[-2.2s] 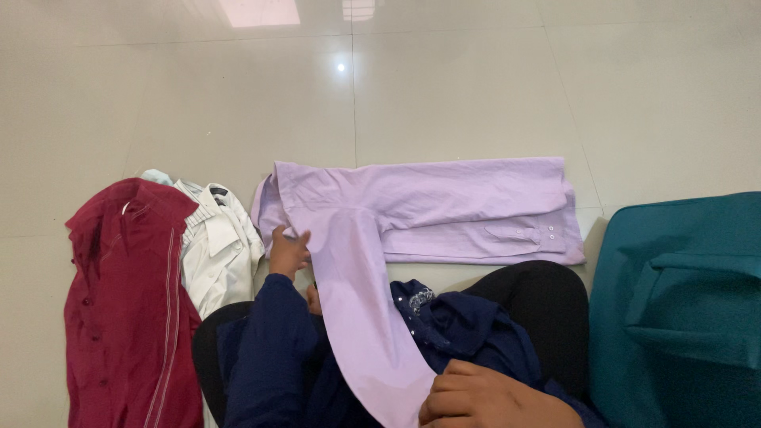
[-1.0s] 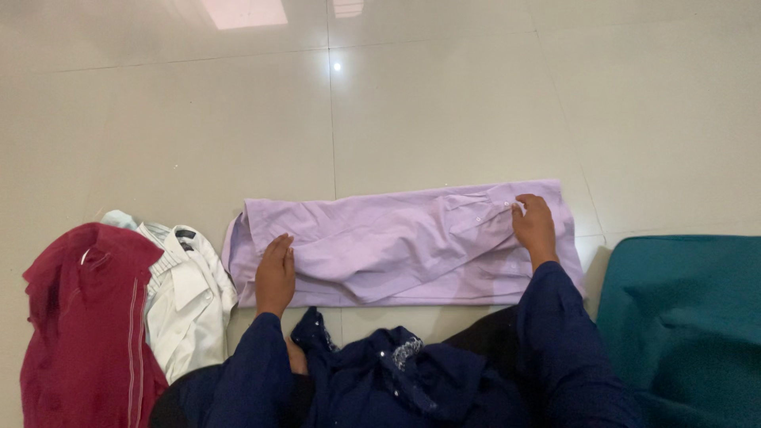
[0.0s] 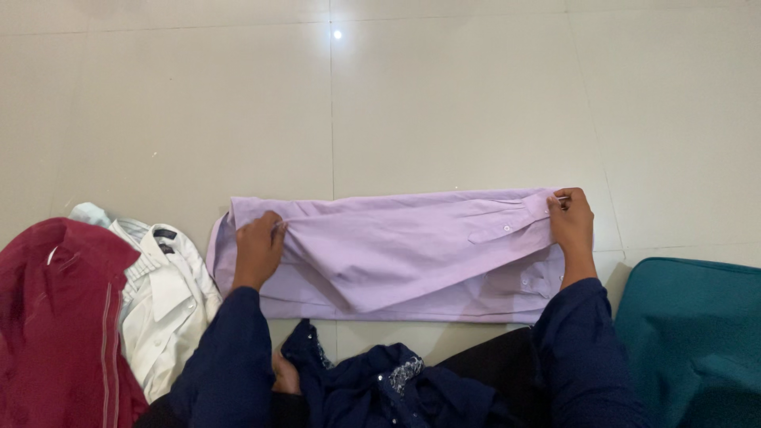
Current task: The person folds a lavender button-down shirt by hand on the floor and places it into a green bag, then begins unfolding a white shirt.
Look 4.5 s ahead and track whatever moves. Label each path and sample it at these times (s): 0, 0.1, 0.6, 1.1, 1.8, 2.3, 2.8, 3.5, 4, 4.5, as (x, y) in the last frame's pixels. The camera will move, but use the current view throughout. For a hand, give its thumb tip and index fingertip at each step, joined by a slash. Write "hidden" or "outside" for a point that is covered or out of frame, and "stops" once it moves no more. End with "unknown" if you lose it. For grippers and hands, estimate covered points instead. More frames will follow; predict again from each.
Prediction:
left hand: (284, 225)/(280, 224) (283, 214)/(278, 214) (287, 202)/(277, 190) (287, 207)/(278, 198) (289, 202)/(285, 193) (275, 191)/(269, 179) (332, 227)/(307, 202) (293, 227)/(265, 205) (271, 219)/(253, 197) (266, 213)/(244, 195)
right hand: (551, 199)/(560, 196) (554, 197)/(562, 194) (547, 194)/(555, 188) (349, 302)/(362, 284) (354, 290)/(343, 281) (357, 318)/(346, 304) (497, 225)/(502, 201) (506, 220)/(511, 193) (505, 223)/(515, 195) (549, 211)/(563, 191)

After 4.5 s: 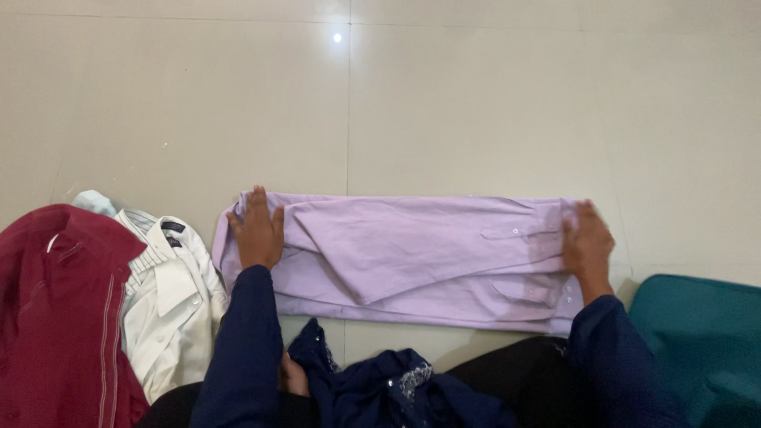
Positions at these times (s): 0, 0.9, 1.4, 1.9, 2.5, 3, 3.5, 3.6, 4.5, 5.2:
lavender button-down shirt: (404, 259) (421, 254) (394, 248) (370, 248) stops
left hand: (280, 208)/(259, 189) (394, 260)/(395, 247) (391, 233)/(407, 226) (362, 224)/(378, 223) (351, 226)/(347, 219) (339, 229)/(338, 229) (343, 221)/(338, 226) (349, 230)/(339, 233) (352, 234)/(344, 234) (350, 234)/(342, 239)
right hand: (564, 222)/(578, 203) (571, 245)/(587, 244) (492, 215)/(513, 192) (417, 272)/(429, 248) (402, 286)/(409, 256) (368, 247)/(365, 232) (373, 251)/(365, 243) (375, 250)/(367, 244) (382, 248)/(374, 241) (384, 242)/(379, 238)

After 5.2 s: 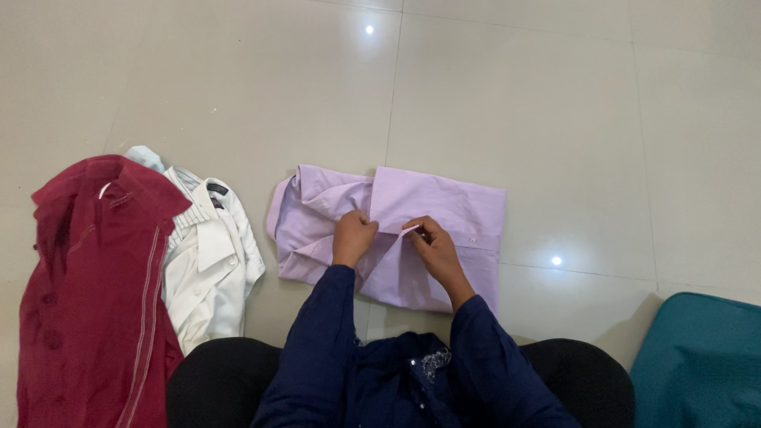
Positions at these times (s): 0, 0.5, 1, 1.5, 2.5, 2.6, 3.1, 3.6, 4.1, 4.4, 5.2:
lavender button-down shirt: (389, 238) (387, 237) (392, 238) (390, 241) (419, 247) (441, 250) (418, 233) (399, 240) (404, 241) (408, 246) (411, 243)
left hand: (374, 224)/(366, 228) (365, 236)/(366, 235) (368, 222)/(363, 221) (411, 269)/(400, 231) (434, 257)/(424, 232) (428, 251)/(425, 237) (346, 197)/(374, 218) (362, 226)/(361, 225) (366, 224)/(361, 231) (389, 229)/(376, 206) (429, 236)/(429, 209)
right hand: (410, 235)/(406, 231) (385, 216)/(390, 200) (460, 226)/(457, 215) (469, 237)/(473, 211) (514, 247)/(528, 252) (540, 247)/(556, 249) (413, 216)/(439, 199) (428, 251)/(438, 228) (417, 254)/(427, 223) (420, 245)/(431, 215) (436, 226)/(442, 201)

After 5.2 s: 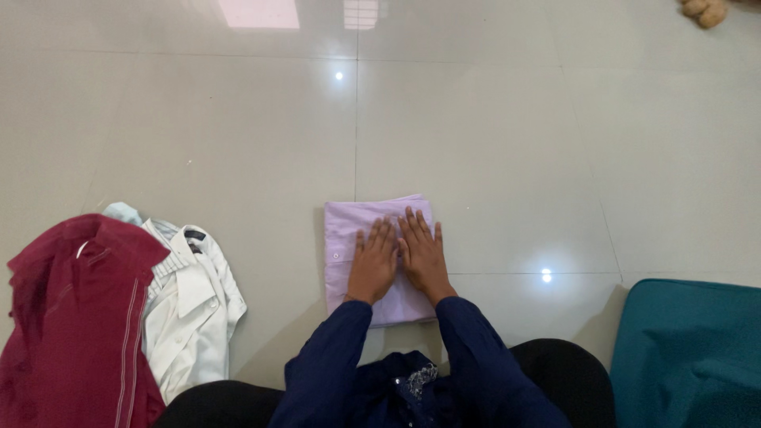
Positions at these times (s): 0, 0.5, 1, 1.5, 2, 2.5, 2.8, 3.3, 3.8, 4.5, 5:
lavender button-down shirt: (380, 259) (377, 263) (378, 264) (383, 261) (383, 263) (385, 263) (384, 267) (385, 269) (424, 214) (411, 283) (413, 292)
left hand: (396, 250)/(393, 224) (396, 247)/(388, 218) (383, 230)/(363, 200) (370, 220)/(361, 195) (387, 274)/(368, 244) (376, 289)/(355, 258) (376, 293)/(355, 261) (365, 284)/(344, 263) (386, 218)/(412, 217) (351, 274)/(348, 268) (361, 266)/(361, 255)
right hand: (402, 239)/(403, 215) (407, 238)/(410, 214) (394, 229)/(414, 203) (407, 223)/(421, 201) (399, 267)/(412, 239) (397, 283)/(408, 252) (408, 280)/(422, 252) (423, 252)/(440, 255) (421, 237)/(427, 213) (411, 342)/(395, 321) (471, 269)/(471, 260)

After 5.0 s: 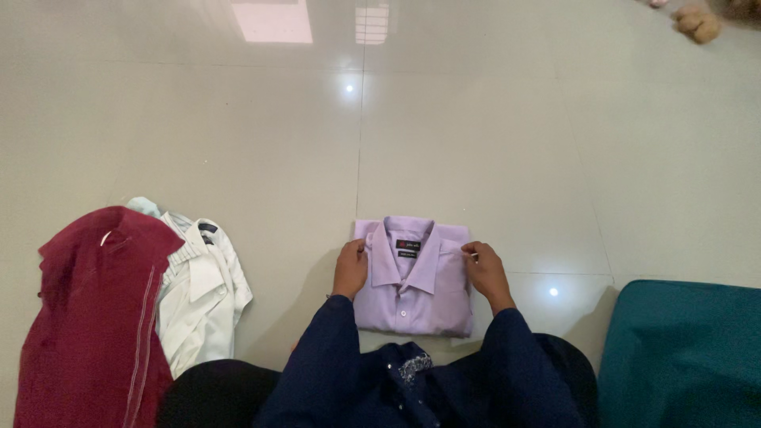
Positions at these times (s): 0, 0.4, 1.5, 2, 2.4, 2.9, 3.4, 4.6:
lavender button-down shirt: (411, 276) (409, 272) (404, 259) (405, 264) (406, 258) (407, 249) (407, 251) (406, 272)
left hand: (363, 250)/(363, 240) (368, 239)/(376, 228) (357, 217)/(355, 223) (352, 238)/(353, 245) (362, 229)/(364, 229) (354, 225)/(350, 216) (348, 225)/(353, 224) (366, 270)/(367, 273)
right hand: (466, 255)/(466, 247) (459, 246)/(459, 232) (458, 228)/(458, 224) (458, 235)/(463, 244) (460, 229)/(463, 233) (461, 225)/(464, 235) (460, 229)/(462, 234) (459, 263)/(462, 264)

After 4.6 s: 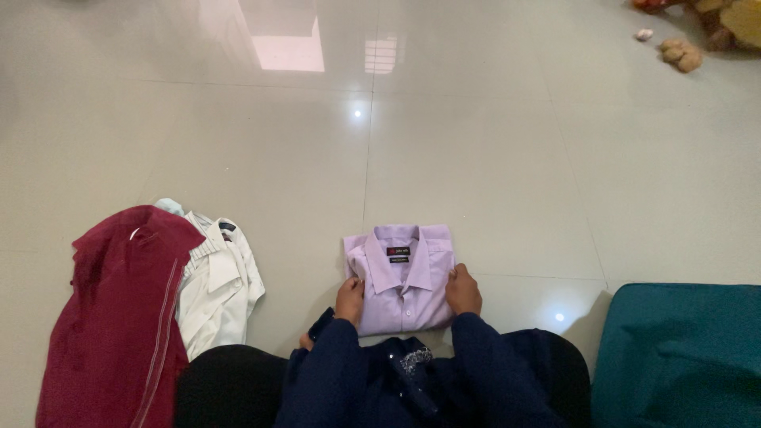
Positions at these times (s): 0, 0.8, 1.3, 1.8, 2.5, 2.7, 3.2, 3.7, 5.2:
lavender button-down shirt: (402, 278) (397, 274) (396, 269) (399, 273) (398, 267) (396, 263) (394, 262) (394, 259) (396, 266)
left hand: (364, 276)/(365, 280) (359, 278)/(359, 280) (354, 269)/(341, 260) (354, 244)/(348, 233) (355, 244)/(341, 223) (358, 251)/(357, 238) (369, 260)/(360, 239) (370, 257)/(358, 236) (359, 272)/(338, 267)
right hand: (451, 270)/(454, 271) (452, 266)/(454, 266) (447, 259)/(453, 264) (441, 236)/(446, 243) (440, 232)/(449, 228) (441, 234)/(443, 225) (421, 250)/(422, 234) (425, 249)/(426, 231) (442, 263)/(462, 256)

